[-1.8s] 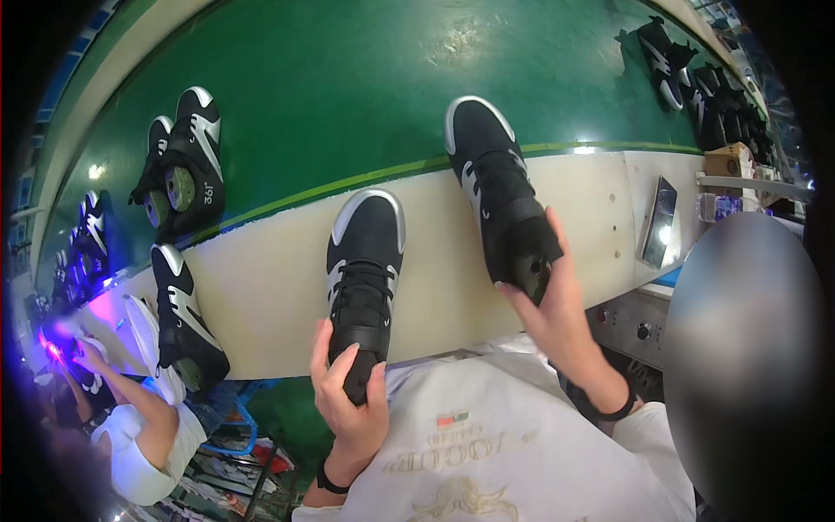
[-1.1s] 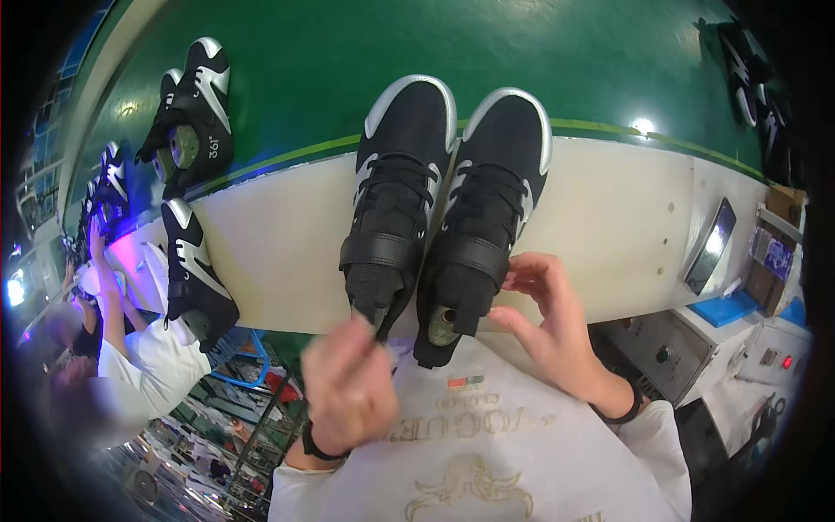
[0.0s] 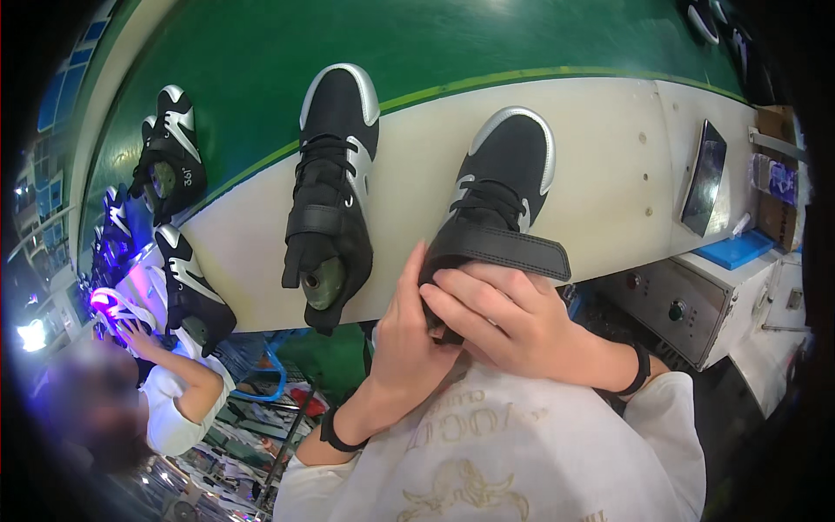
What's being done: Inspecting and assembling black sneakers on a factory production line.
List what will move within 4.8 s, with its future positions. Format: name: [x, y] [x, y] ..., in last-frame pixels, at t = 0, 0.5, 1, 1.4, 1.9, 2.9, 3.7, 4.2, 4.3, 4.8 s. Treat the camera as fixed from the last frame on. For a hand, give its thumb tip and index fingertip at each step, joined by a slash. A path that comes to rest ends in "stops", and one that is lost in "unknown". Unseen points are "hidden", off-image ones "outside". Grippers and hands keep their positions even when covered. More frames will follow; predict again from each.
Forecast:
black and silver sneaker: [330, 193] [330, 193] [330, 193] [330, 193] [330, 193] [330, 193] [330, 193] [330, 193] [330, 193] [354, 169]
black and silver sneaker: [493, 215] [493, 221] [499, 223] [497, 228] [498, 227] [518, 215] [514, 213] [517, 206] [513, 208] [482, 181]
left hand: [454, 327]/[418, 247] [474, 319]/[426, 252] [482, 312]/[433, 245] [483, 333]/[503, 313] [469, 305]/[466, 289] [447, 286]/[467, 236] [471, 240]/[494, 222] [454, 299]/[503, 251] [452, 297]/[494, 253] [362, 270]/[304, 218]
right hand: [454, 321]/[434, 290] [443, 342]/[442, 319] [455, 387]/[452, 342] [544, 259]/[526, 288] [541, 278]/[534, 330] [547, 305]/[568, 240] [549, 298]/[563, 245] [548, 294]/[562, 245] [547, 294]/[560, 245] [509, 275]/[512, 237]

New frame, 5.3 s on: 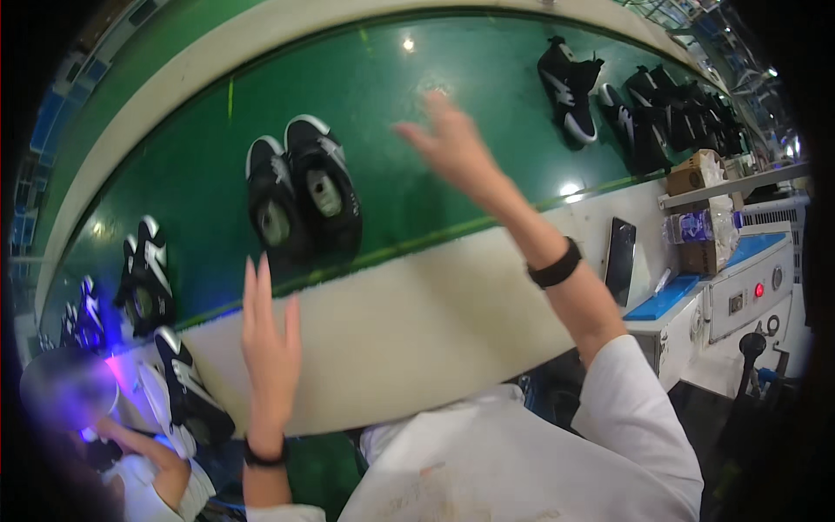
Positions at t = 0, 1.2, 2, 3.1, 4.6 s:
black and silver sneaker: [569, 89] [424, 353] [439, 352] [429, 351] [427, 353]
left hand: [292, 301]/[263, 260] [350, 381]/[358, 355] [410, 393]/[392, 381] [430, 433]/[434, 431] [428, 380]/[414, 377]
right hand: [400, 126]/[428, 97] [450, 368]/[411, 334] [481, 384]/[428, 350] [460, 369]/[425, 346] [398, 339]/[407, 330]

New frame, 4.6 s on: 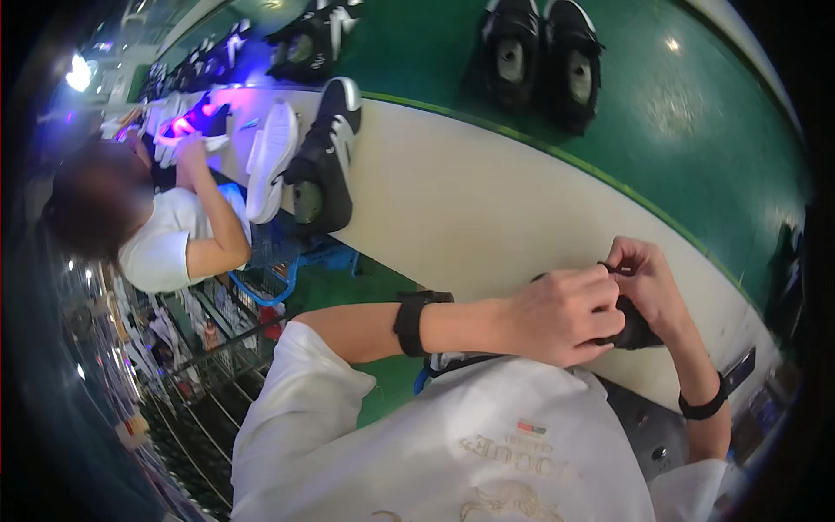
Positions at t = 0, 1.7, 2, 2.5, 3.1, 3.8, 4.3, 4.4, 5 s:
black and silver sneaker: [613, 311] [600, 64] stops
black and silver sneaker: hidden [787, 268] [778, 270] [616, 306] [578, 320] [605, 314] [600, 308] [602, 305] [609, 287]
left hand: [603, 335]/[606, 325] [532, 287]/[534, 287] [533, 289]/[533, 288] [591, 328]/[617, 274] [586, 252]/[591, 274] [597, 319]/[622, 274] [573, 369]/[573, 355] [559, 364]/[580, 357] [562, 316]/[579, 287]
right hand: [599, 277]/[617, 277] [777, 296]/[781, 299] [783, 270]/[775, 266] [563, 394]/[596, 350] [600, 359]/[608, 315] [655, 335]/[630, 306] [618, 354]/[627, 286] [626, 361]/[624, 286] [592, 315]/[610, 264]

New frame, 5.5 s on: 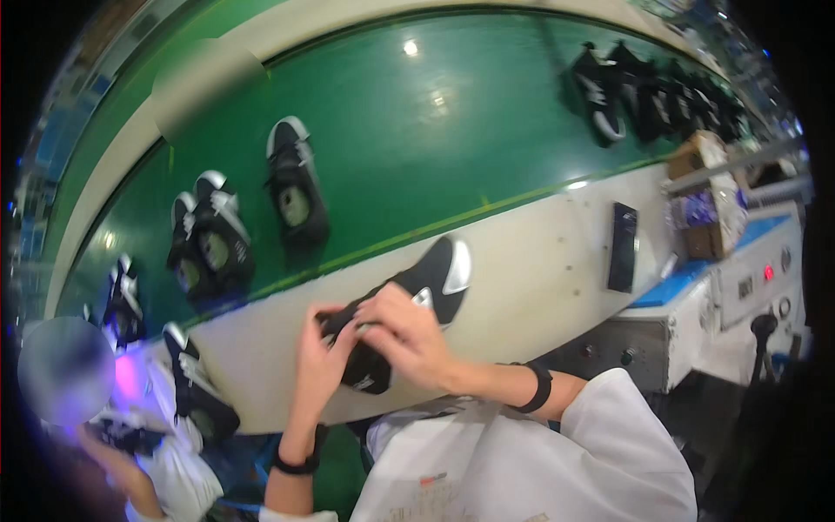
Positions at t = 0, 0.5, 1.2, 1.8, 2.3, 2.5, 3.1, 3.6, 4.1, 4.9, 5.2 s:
black and silver sneaker: [398, 311] [403, 318] [461, 328] [474, 322] [472, 320] [432, 278] [312, 167] stops
black and silver sneaker: [599, 94] [599, 94] [599, 94] [599, 94] [599, 94] [599, 94] [577, 84] [559, 106] [396, 353] [411, 338] [415, 345]
left hand: [353, 323]/[340, 307] [368, 311]/[361, 306] [450, 386]/[444, 370] [430, 342]/[455, 312] [449, 310]/[461, 311] [390, 338]/[405, 320] [385, 379]/[390, 353] [402, 372]/[402, 344] [395, 357]/[403, 324] [404, 417]/[416, 408] [381, 400]/[372, 378]
right hand: [366, 332]/[361, 320] [408, 365]/[392, 347] [488, 392]/[483, 358] [480, 399]/[505, 335] [490, 388]/[503, 331] [460, 340]/[461, 280] [557, 97]/[580, 97] [555, 111]/[562, 109] [466, 328]/[411, 304] [431, 355]/[392, 338] [419, 372]/[391, 343]

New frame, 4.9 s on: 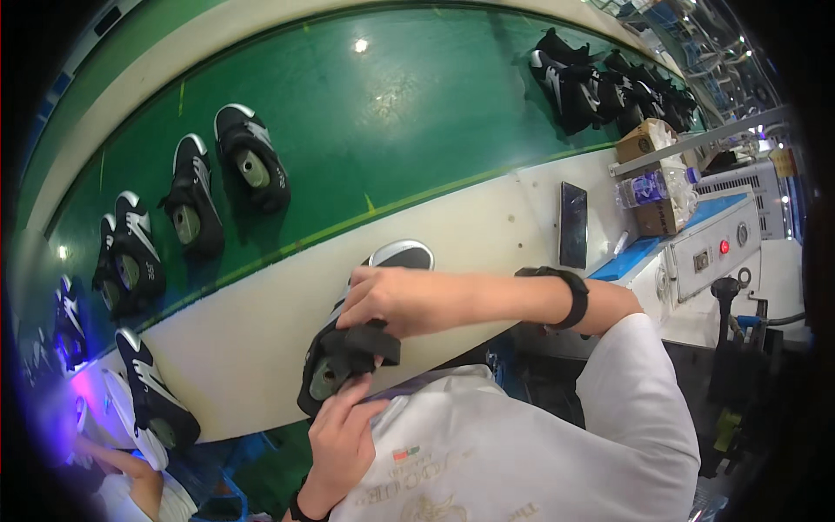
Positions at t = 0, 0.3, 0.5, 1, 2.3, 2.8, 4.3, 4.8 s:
black and silver sneaker: [363, 326] [367, 332] [361, 337] [362, 336] [362, 306] [353, 158] [304, 154] [304, 154]
black and silver sneaker: [564, 89] [564, 89] [564, 89] [564, 89] [564, 89] [564, 89] [381, 333] [393, 319]
left hand: [365, 413]/[376, 402] [339, 396]/[326, 373] [351, 383]/[340, 346] [361, 384]/[333, 359] [373, 346]/[353, 331] [319, 356]/[322, 350] [348, 335]/[341, 305] [387, 380]/[352, 326]
right hand: [384, 344]/[343, 330] [374, 364]/[342, 336] [380, 354]/[347, 327] [279, 386]/[248, 360] [346, 264]/[345, 235] [337, 157]/[357, 120] [415, 378]/[417, 313] [358, 371]/[347, 362]

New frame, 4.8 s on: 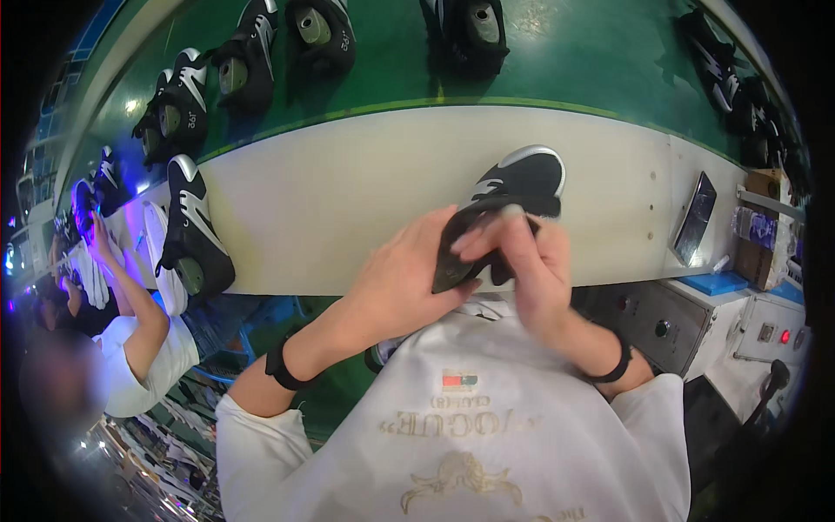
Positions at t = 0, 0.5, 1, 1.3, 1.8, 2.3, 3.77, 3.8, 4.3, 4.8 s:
black and silver sneaker: [496, 219] [477, 226] [482, 213] [487, 204] [506, 183] [489, 187] [447, 21] stops
black and silver sneaker: [712, 59] [712, 59] [712, 59] [712, 59] [712, 59] [712, 59] [676, 41] [665, 37] [506, 216] [494, 242]
left hand: [469, 286]/[454, 209] [442, 222]/[453, 197] [449, 309]/[457, 291] [447, 298]/[453, 284] [478, 220]/[471, 192] [441, 158]/[437, 154] [403, 241]/[408, 232] [403, 240]/[408, 231] [447, 217]/[463, 187] [434, 225]/[436, 218]
right hand: [456, 265]/[444, 249] [486, 272]/[468, 240] [511, 267]/[468, 202] [492, 247]/[467, 195] [534, 128]/[514, 123] [453, 206]/[445, 181] [666, 44]/[682, 49] [660, 41]/[670, 43] [532, 245]/[503, 188] [535, 253]/[491, 222]

